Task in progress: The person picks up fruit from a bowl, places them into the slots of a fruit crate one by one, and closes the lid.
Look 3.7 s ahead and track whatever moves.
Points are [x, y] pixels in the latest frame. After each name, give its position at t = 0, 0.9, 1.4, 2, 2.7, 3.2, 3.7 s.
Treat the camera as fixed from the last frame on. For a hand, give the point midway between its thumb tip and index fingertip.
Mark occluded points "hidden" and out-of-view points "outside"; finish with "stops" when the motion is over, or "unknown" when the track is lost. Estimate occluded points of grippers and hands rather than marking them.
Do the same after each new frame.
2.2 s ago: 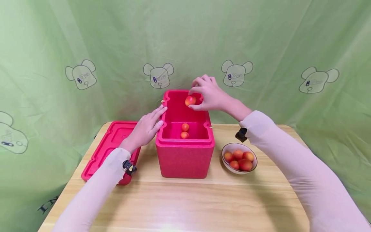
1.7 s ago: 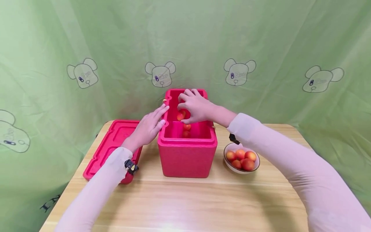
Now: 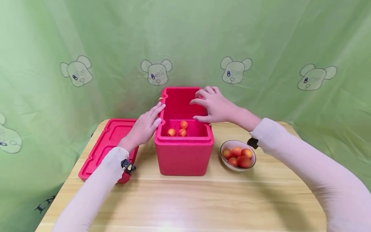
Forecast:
small red fruit: [244, 162] [244, 162] [242, 162] [242, 159] [234, 140] [226, 119] [212, 103]
right hand: [202, 111] [246, 154] [251, 162] [251, 160] [242, 140] [235, 121] [221, 104]

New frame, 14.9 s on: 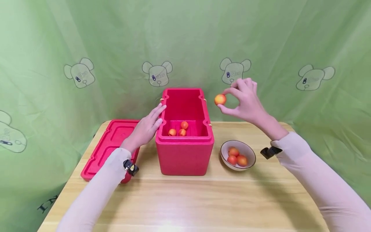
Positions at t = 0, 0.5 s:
small yellow-orange fruit: [220, 100] [191, 107]
right hand: [230, 101] [201, 106]

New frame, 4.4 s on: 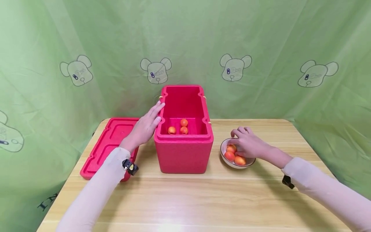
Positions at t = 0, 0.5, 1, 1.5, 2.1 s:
small red-orange fruit: [232, 149] [232, 149] [234, 147] [237, 133] [232, 104]
right hand: [240, 148] [240, 149] [242, 148] [245, 133] [241, 106]

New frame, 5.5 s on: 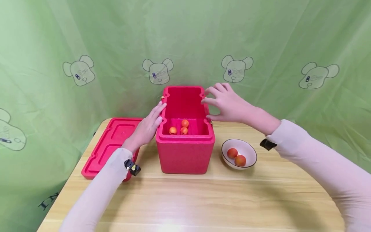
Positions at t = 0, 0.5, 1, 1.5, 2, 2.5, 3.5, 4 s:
small red-orange fruit: [232, 153] [232, 153] [232, 153] [232, 153] [233, 153] [231, 152] [230, 134] [223, 111]
right hand: [213, 110] [233, 120] [239, 137] [241, 147] [242, 153] [240, 153] [239, 134] [232, 112]

